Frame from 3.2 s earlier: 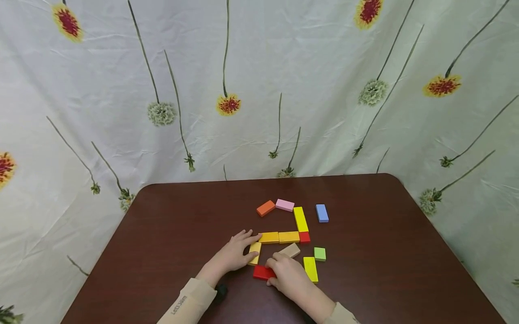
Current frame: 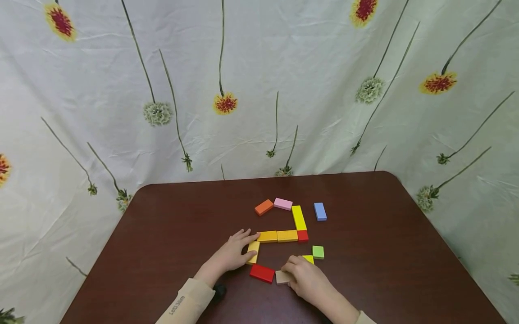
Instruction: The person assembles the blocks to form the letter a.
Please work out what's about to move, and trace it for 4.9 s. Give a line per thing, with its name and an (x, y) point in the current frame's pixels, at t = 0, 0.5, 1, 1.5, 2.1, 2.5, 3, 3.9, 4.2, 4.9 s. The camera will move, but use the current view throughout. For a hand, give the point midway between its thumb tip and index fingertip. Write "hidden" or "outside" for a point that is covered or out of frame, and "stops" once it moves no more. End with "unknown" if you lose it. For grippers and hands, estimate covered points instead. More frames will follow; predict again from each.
right hand: (276, 278) (275, 277) (276, 271) (296, 265) (295, 262) (294, 255) (294, 253) (311, 221) (312, 214) (310, 211)

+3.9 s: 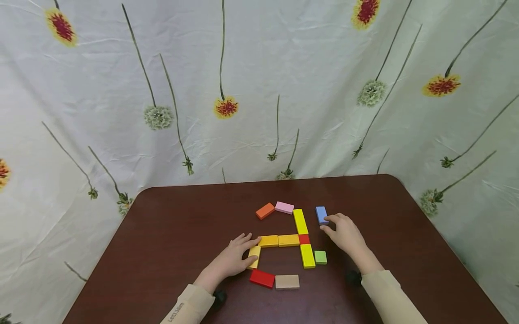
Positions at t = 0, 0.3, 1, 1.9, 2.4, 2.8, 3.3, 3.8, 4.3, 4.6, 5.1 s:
blue rectangular block: (322, 215) (322, 215) (321, 214) (320, 240) (317, 279) (315, 282) stops
small green square block: (320, 257) (320, 257) (320, 257) (320, 257) (320, 257) (320, 257) (320, 257) (320, 257) (320, 257) (320, 256) (308, 248)
right hand: (313, 225) (314, 218) (312, 215) (310, 242) (306, 280) (303, 286) (302, 285) (311, 259) (310, 258) (311, 258) (298, 251)

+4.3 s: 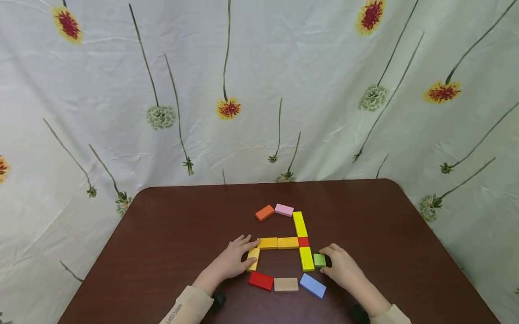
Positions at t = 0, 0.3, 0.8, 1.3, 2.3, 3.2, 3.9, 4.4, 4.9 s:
small green square block: (319, 260) (320, 259) (308, 251) (292, 266) (296, 269) (299, 274) stops
right hand: (310, 261) (311, 260) (298, 254) (284, 266) (285, 267) (288, 271) (288, 273) stops

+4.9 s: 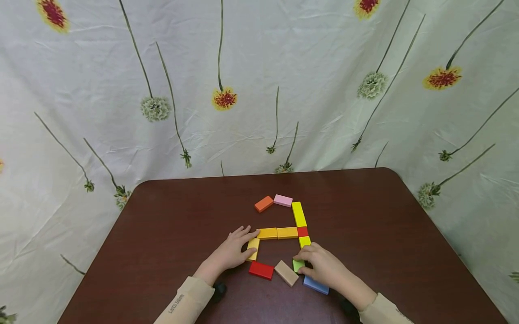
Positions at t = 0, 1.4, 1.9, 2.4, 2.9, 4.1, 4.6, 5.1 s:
blue rectangular block: (316, 285) (316, 285) (316, 285) (316, 285) (316, 285) (317, 278) (319, 269) (317, 268)
right hand: (285, 265) (285, 262) (298, 249) (297, 251) (298, 254) (304, 281) (306, 270) (304, 270)

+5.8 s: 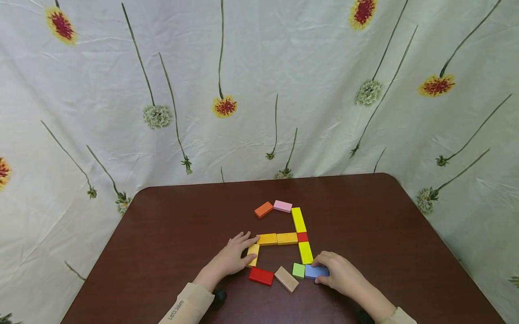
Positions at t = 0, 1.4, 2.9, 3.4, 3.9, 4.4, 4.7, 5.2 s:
right hand: (303, 274) (253, 277) (249, 277) (248, 277) (259, 268) (268, 278) (267, 278) (272, 276)

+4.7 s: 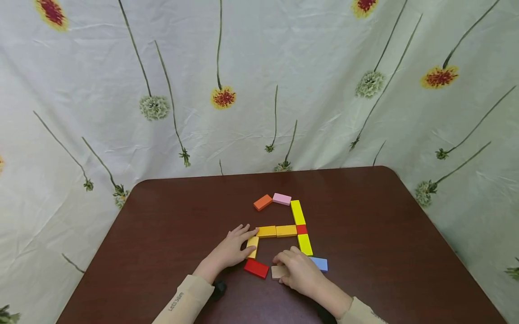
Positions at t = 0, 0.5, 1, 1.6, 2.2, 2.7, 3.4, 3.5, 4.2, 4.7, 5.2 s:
right hand: (267, 271) (271, 268) (269, 269) (277, 259) (283, 259) (283, 259) (283, 261) (283, 261) (293, 230) stops

